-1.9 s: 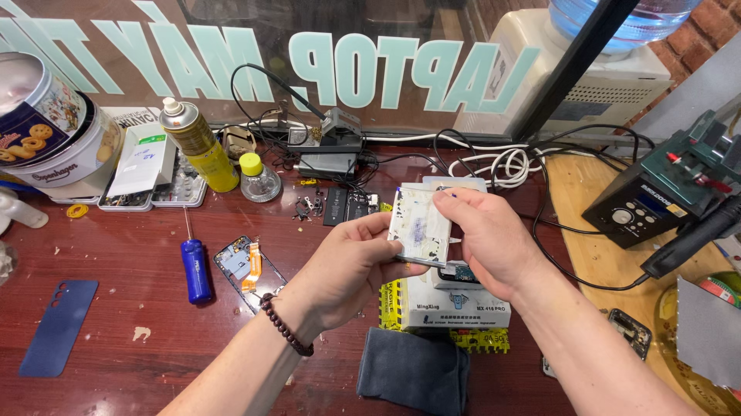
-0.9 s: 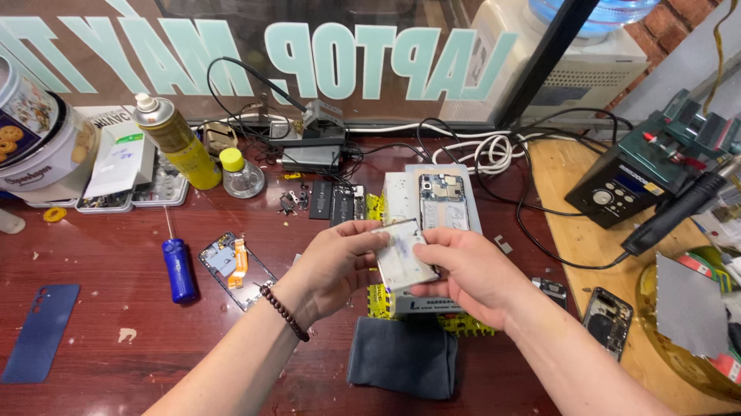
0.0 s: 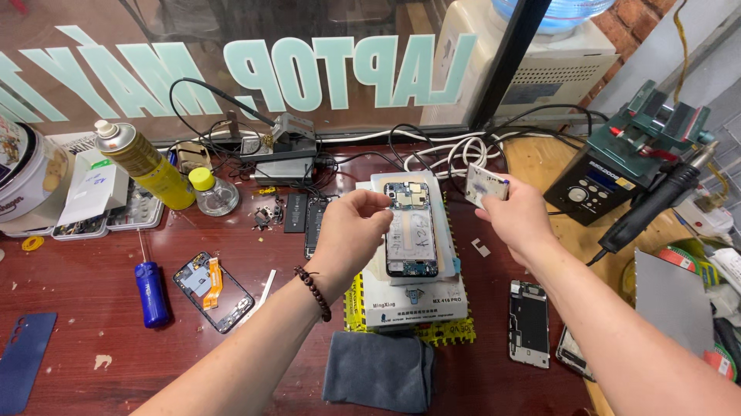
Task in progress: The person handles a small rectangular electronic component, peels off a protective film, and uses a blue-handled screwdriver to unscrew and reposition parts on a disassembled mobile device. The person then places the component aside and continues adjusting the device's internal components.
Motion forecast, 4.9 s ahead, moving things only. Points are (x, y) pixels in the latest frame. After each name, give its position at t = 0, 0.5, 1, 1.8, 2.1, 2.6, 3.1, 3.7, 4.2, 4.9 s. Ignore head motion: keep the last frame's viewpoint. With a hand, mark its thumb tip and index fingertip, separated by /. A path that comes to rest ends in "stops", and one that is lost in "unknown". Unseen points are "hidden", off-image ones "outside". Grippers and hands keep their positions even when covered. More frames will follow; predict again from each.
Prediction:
white rectangular phone battery: (485, 187) (426, 169) (396, 122) (373, 176) (375, 141) (366, 146) (342, 218) (159, 270) (124, 316) (104, 308)
blue-handled screwdriver: (150, 291) (150, 291) (150, 291) (150, 291) (150, 291) (150, 291) (150, 291) (150, 291) (150, 291) (324, 261)
left hand: (391, 213)/(390, 205) (384, 169)/(387, 159) (372, 150)/(361, 122) (367, 190)/(377, 179) (370, 145)/(372, 142) (364, 161)/(362, 155) (328, 207)/(336, 212) (160, 271)/(160, 269) (191, 274)/(164, 275) (263, 186)/(282, 189)
right hand: (481, 194)/(475, 178) (435, 179)/(422, 171) (409, 135)/(400, 123) (391, 192)/(380, 188) (389, 145)/(381, 147) (381, 151)/(376, 140) (350, 207)/(338, 204) (291, 235)/(284, 222) (275, 251)/(270, 245) (311, 266)/(306, 225)

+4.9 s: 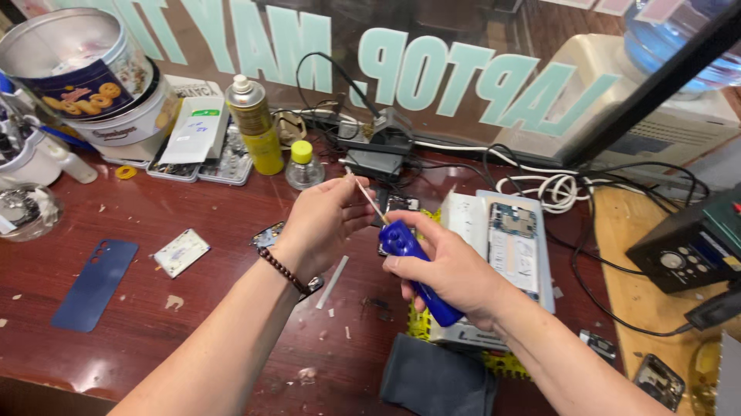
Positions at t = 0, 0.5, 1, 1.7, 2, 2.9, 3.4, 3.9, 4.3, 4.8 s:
blue-handled screwdriver: (415, 266) (456, 313) (449, 295) (440, 290) (433, 278) (478, 303) (572, 310) (571, 321) (572, 314) (569, 315)
left hand: (353, 174)/(367, 181) (395, 196)/(403, 200) (385, 186)/(392, 192) (379, 190)/(386, 191) (373, 187)/(382, 189) (319, 211)/(322, 215) (336, 244)/(331, 245) (446, 269)/(424, 239) (441, 269)/(421, 232) (451, 278)/(435, 232)
right hand: (392, 265)/(386, 223) (439, 290)/(422, 280) (437, 262)/(422, 269) (426, 266)/(415, 267) (420, 263)/(419, 241) (441, 278)/(429, 273) (518, 289)/(495, 259) (516, 308)/(487, 273) stops

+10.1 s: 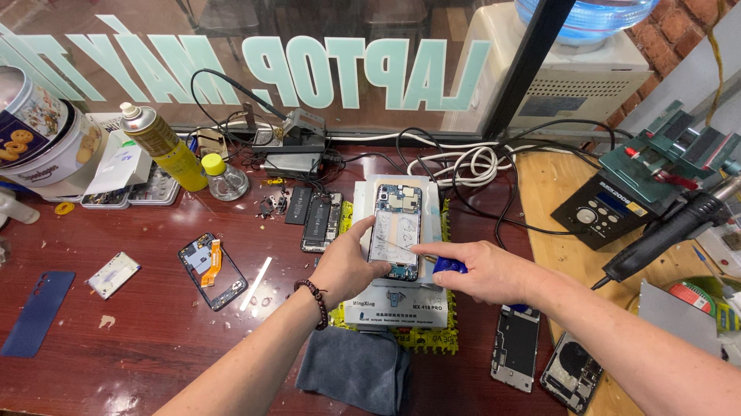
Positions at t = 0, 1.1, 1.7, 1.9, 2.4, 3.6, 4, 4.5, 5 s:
blue-handled screwdriver: (474, 280) (478, 273) (477, 272) (479, 271) (477, 272) (475, 265) (477, 262) (474, 258) (473, 254)
right hand: (437, 280)/(411, 248) (441, 272)/(418, 240) (440, 271)/(417, 240) (443, 271)/(419, 241) (440, 272)/(417, 240) (436, 262)/(420, 232) (440, 262)/(421, 232) (440, 260)/(414, 228) (438, 258)/(413, 228)

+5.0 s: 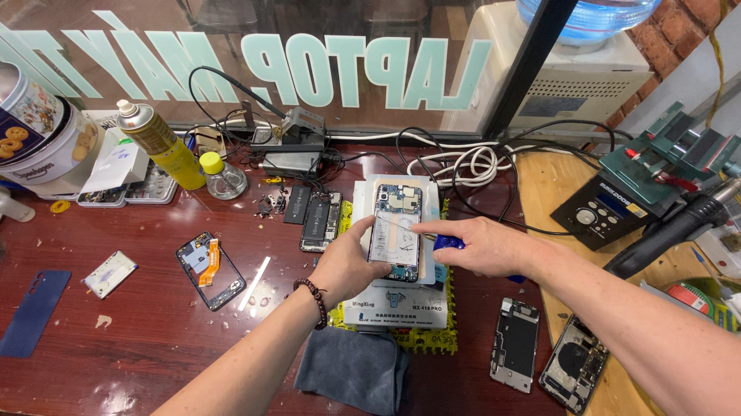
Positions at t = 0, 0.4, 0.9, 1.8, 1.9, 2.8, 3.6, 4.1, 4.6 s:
blue-handled screwdriver: (472, 254) (474, 256) (474, 253) (473, 255) (473, 255) (478, 256) (484, 282) (489, 281) (481, 279)
right hand: (437, 258)/(412, 228) (434, 260)/(411, 228) (435, 259)/(412, 227) (437, 260)/(410, 229) (437, 260)/(413, 229) (441, 262)/(415, 231) (446, 286)/(416, 249) (450, 288)/(421, 250) (444, 285)/(413, 248)

